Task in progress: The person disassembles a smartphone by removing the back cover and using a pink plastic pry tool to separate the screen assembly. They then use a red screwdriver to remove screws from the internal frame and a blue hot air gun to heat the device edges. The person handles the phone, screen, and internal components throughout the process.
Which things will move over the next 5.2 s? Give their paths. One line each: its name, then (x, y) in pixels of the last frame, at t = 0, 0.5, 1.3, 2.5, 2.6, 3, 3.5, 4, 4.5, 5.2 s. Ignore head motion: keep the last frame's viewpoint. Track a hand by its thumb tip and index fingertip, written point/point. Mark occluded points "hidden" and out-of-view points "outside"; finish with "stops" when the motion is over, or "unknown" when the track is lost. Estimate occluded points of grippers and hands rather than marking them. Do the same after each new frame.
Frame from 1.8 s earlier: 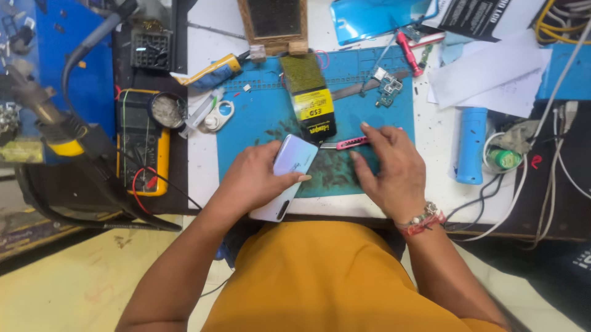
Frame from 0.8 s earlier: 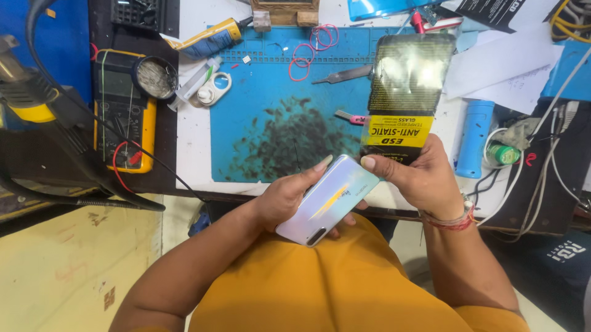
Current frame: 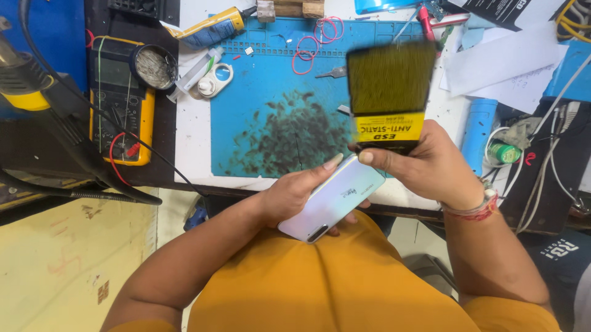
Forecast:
white smartphone: (332, 198) (333, 203) (332, 187) (284, 140) (285, 147) (302, 171) (312, 183) (319, 195) (322, 197) (312, 194)
yellow and black screen protector sheet: (390, 98) (360, 116) (369, 99) (359, 167) (355, 179) (374, 184) (377, 180) (383, 171) (385, 157) (388, 170)
left hand: (331, 159)/(365, 185) (335, 164)/(363, 189) (298, 155)/(335, 168) (201, 103)/(289, 79) (210, 102)/(280, 70) (252, 115)/(311, 115) (277, 125)/(335, 128) (294, 137)/(344, 143) (303, 142)/(348, 145) (284, 141)/(335, 143)
right hand: (367, 160)/(359, 145) (361, 158)/(353, 147) (377, 150)/(369, 140) (328, 203)/(325, 177) (344, 182)/(342, 167) (354, 179)/(357, 166) (359, 174)/(361, 164) (362, 165)/(363, 153) (364, 155)/(363, 143) (350, 213)/(349, 188)

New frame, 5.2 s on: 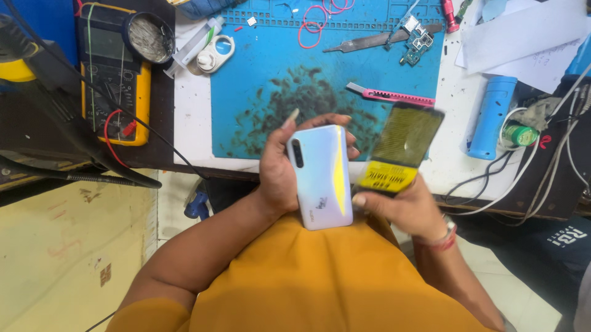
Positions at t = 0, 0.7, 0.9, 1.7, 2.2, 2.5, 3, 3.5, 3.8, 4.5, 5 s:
white smartphone: (321, 177) (333, 184) (333, 185) (335, 184) (337, 186) (338, 187) (340, 189) (343, 193) (341, 194) (336, 187) (320, 170)
yellow and black screen protector sheet: (402, 152) (413, 146) (414, 143) (404, 159) (421, 126) (421, 113) (423, 101) (405, 94) (405, 101) (401, 144) (382, 181)
left hand: (292, 121)/(347, 123) (308, 124)/(362, 131) (310, 125)/(363, 131) (307, 128)/(359, 130) (313, 131)/(358, 132) (315, 130)/(360, 132) (320, 133)/(364, 137) (325, 136)/(366, 142) (326, 137)/(368, 147) (316, 128)/(362, 135) (277, 116)/(325, 104)
right hand: (360, 197)/(359, 171) (366, 182)/(366, 167) (367, 178)/(366, 165) (365, 193)/(364, 179) (373, 163)/(372, 155) (376, 152)/(377, 142) (377, 144)/(378, 131) (377, 150)/(374, 136) (380, 158)/(377, 140) (366, 193)/(362, 169) (362, 218)/(353, 201)

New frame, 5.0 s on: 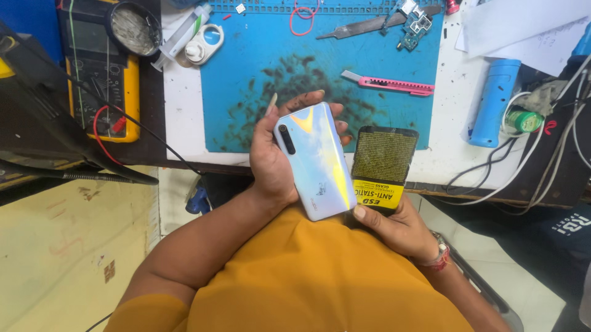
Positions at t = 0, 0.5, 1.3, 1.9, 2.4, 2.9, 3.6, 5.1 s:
white smartphone: (316, 161) (326, 173) (329, 180) (335, 188) (330, 186) (343, 189) (345, 189) (296, 125)
yellow and black screen protector sheet: (380, 172) (394, 144) (416, 101) (430, 106) (410, 97) (375, 87) (335, 91) (407, 35)
left hand: (270, 107)/(319, 94) (296, 109)/(347, 111) (307, 118)/(353, 124) (320, 128)/(367, 136) (298, 120)/(364, 125) (322, 124)/(380, 150) (327, 124)/(386, 159) (240, 95)/(325, 87)
right hand: (360, 210)/(351, 194) (365, 175)/(356, 166) (384, 143)/(382, 132) (385, 141)/(383, 128) (385, 149)/(384, 135) (378, 137)/(374, 120) (359, 131)/(352, 112) (331, 164)/(351, 137)

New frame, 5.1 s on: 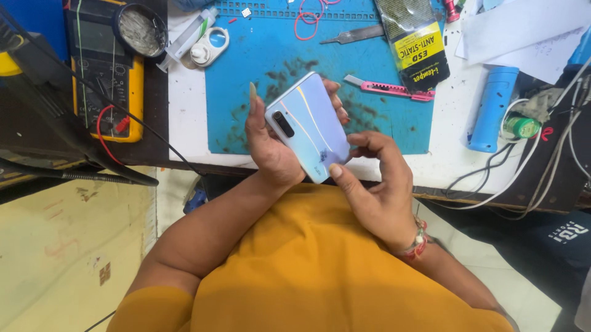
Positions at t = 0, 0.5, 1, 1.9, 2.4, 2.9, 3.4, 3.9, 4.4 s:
white smartphone: (307, 126) (310, 116) (316, 110) (306, 118) (374, 81) (447, 68) (330, 125) stops
phone back cover: (310, 129) (322, 138) (311, 146) (258, 154) (311, 90) (252, 74) (216, 74) (363, 58) (433, 10)
left hand: (248, 97)/(331, 91) (265, 91)/(346, 97) (257, 85)/(333, 84) (235, 58)/(339, 55) (320, 107)/(329, 90) (264, 90)/(266, 73) (222, 86)/(226, 70) (327, 122)/(322, 84) (331, 154)/(333, 90)
right hand: (336, 167)/(355, 140) (341, 163)/(351, 159) (345, 192)/(344, 180) (332, 165)/(338, 136) (389, 131)/(390, 112) (436, 122)/(440, 110) (388, 103)/(393, 96) (385, 106)/(386, 99) (417, 76)/(431, 61)

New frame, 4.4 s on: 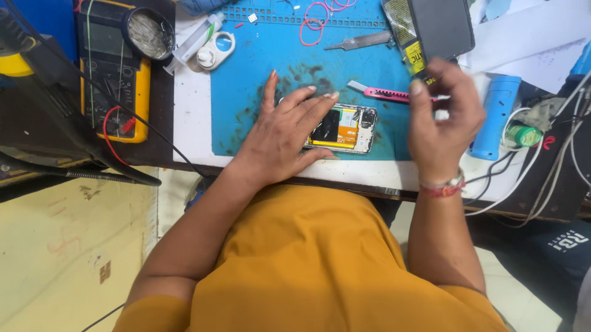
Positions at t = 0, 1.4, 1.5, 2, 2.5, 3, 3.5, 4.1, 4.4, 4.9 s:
white smartphone: (334, 127) (304, 103) (310, 96) (330, 87) (319, 113) (322, 108) (322, 108) (325, 112) (322, 110) (323, 106)
pink utility knife: (392, 95) (401, 85) (404, 93) (451, 124) (385, 135) (372, 150) (406, 154) (424, 97) (399, 90) (408, 79)
left hand: (332, 158)/(334, 95) (309, 94)/(307, 76) (303, 88)/(307, 71) (325, 92)/(322, 70) (239, 99)/(259, 76) (337, 163)/(340, 155) (335, 147)/(338, 144) (329, 144)/(312, 75) (326, 142)/(309, 72) (328, 138)/(309, 72)
right hand: (420, 81)/(433, 66) (392, 93)/(400, 87) (398, 97)/(405, 92) (404, 126)/(425, 93) (363, 135)/(368, 117) (355, 165)/(363, 145) (385, 190)/(396, 153) (384, 101)/(388, 90) (373, 100)/(376, 88) (376, 93)/(378, 88)

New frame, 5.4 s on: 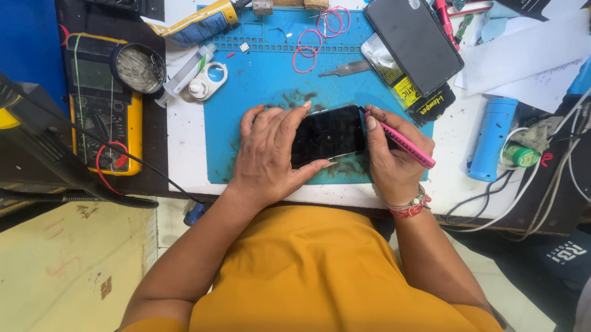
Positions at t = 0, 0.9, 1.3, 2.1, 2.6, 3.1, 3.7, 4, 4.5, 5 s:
white smartphone: (322, 136) (343, 155) (333, 159) (350, 166) (325, 130) (340, 143) (357, 153) (376, 202) (312, 155) (303, 168)
phone screen panel: hidden (345, 157) (351, 171) (350, 177) (306, 129) (314, 144) (319, 164) (332, 208) (321, 119) (323, 146)
pink utility knife: (401, 140) (460, 153) (459, 170) (453, 180) (400, 174) (380, 168) (387, 171) (408, 183) (363, 188) (374, 229)
left hand: (326, 165)/(305, 104) (337, 166)/(336, 140) (355, 166)/(343, 169) (357, 178)/(327, 159) (333, 144)/(312, 100) (334, 161)/(323, 110) (339, 206)/(325, 129) (349, 238)/(343, 181) (319, 185)/(301, 136) (337, 188)/(308, 128)
right hand: (371, 118)/(372, 109) (407, 150)/(405, 138) (415, 168)/(411, 160) (400, 177)/(402, 172) (362, 175)/(381, 135) (342, 198)/(361, 125) (345, 211)/(371, 132) (342, 232)/(398, 169) (329, 182)/(359, 161) (358, 215)/(356, 203)

